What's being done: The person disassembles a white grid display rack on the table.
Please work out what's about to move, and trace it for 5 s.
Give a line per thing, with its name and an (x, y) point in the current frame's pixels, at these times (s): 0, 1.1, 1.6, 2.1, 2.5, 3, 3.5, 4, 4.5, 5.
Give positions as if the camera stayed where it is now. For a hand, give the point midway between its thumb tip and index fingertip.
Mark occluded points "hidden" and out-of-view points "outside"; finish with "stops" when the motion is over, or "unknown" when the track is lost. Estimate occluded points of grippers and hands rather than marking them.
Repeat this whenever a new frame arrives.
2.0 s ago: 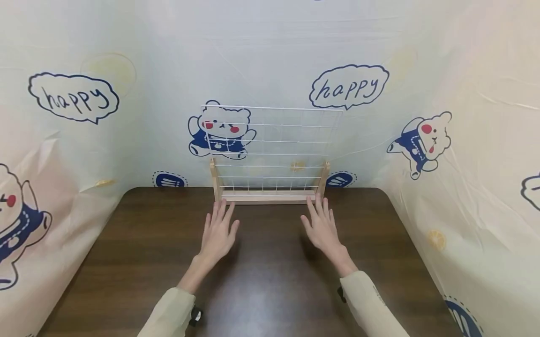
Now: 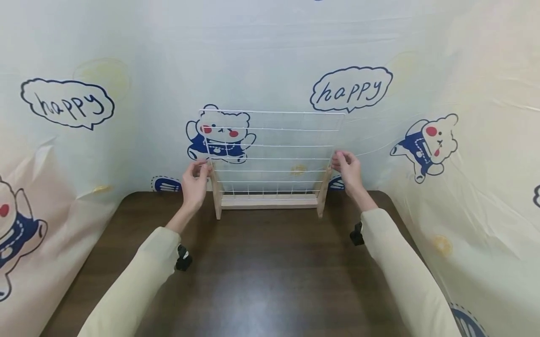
white wire grid panel: (270, 161) (270, 160) (270, 161) (271, 160) (270, 159) (271, 156) (271, 153) (271, 149) (271, 146) (271, 143)
left hand: (197, 163) (203, 144) (204, 144) (204, 143) (203, 143) (204, 138) (201, 134) (200, 130) (199, 126) (198, 122)
right hand: (329, 153) (322, 146) (323, 147) (323, 147) (323, 145) (324, 144) (326, 139) (327, 134) (330, 129) (330, 125)

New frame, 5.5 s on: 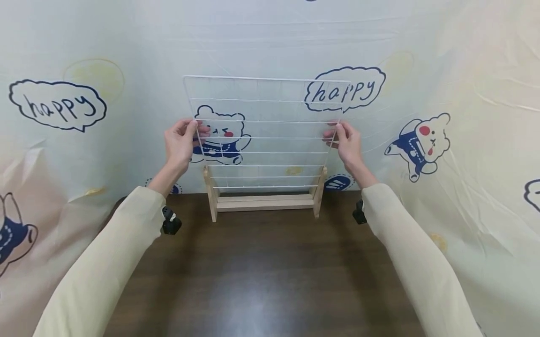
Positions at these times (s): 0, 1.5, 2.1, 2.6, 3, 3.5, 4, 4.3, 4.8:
white wire grid panel: (266, 141) (266, 128) (265, 125) (267, 120) (267, 115) (267, 112) (270, 117) (271, 122) (270, 126)
left hand: (190, 120) (186, 104) (184, 99) (182, 92) (181, 86) (180, 82) (185, 88) (185, 92) (185, 98)
right hand: (326, 123) (328, 107) (331, 105) (332, 99) (336, 94) (339, 89) (341, 95) (340, 99) (337, 104)

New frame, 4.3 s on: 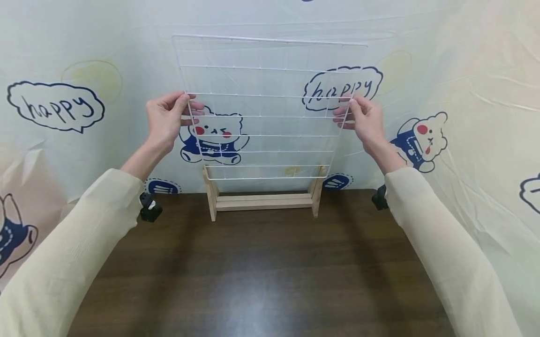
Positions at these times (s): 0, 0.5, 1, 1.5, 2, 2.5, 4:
white wire grid panel: (268, 122) (268, 126) (268, 133) (269, 143) (271, 153) (270, 160) (267, 181)
left hand: (182, 93) (183, 98) (184, 105) (189, 116) (192, 129) (191, 136) (190, 157)
right hand: (338, 99) (335, 103) (332, 111) (333, 122) (332, 131) (329, 137) (324, 157)

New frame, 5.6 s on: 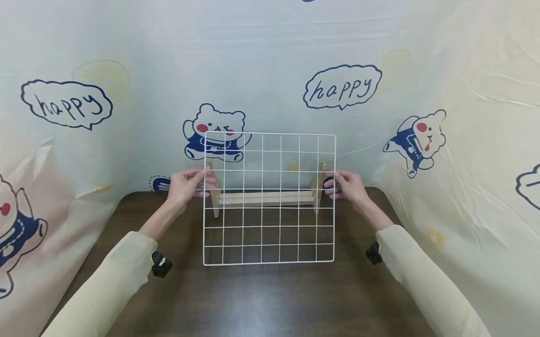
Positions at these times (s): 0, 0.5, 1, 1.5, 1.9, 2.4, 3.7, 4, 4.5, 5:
white wire grid panel: (270, 198) (270, 207) (271, 212) (271, 222) (272, 226) (272, 232) (270, 249) (271, 255) (271, 262) (270, 266)
left hand: (200, 171) (200, 178) (201, 184) (202, 193) (203, 198) (203, 204) (203, 223) (204, 228) (206, 235) (205, 239)
right hand: (324, 174) (323, 182) (324, 186) (324, 193) (324, 197) (324, 201) (320, 220) (319, 225) (319, 232) (317, 237)

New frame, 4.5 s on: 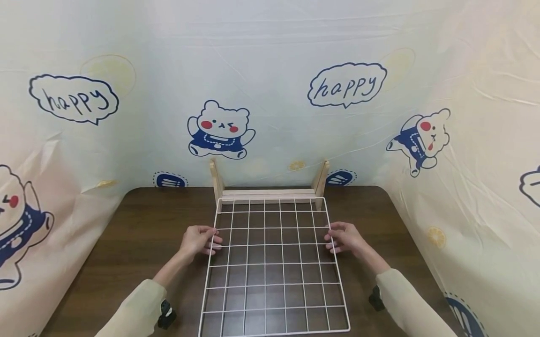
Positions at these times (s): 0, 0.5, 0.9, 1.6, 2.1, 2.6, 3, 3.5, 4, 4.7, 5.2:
white wire grid panel: (273, 258) (272, 262) (271, 265) (272, 267) stops
left hand: (209, 231) (208, 235) (208, 239) (209, 243) stops
right hand: (321, 230) (319, 235) (318, 236) (318, 240) (317, 243) stops

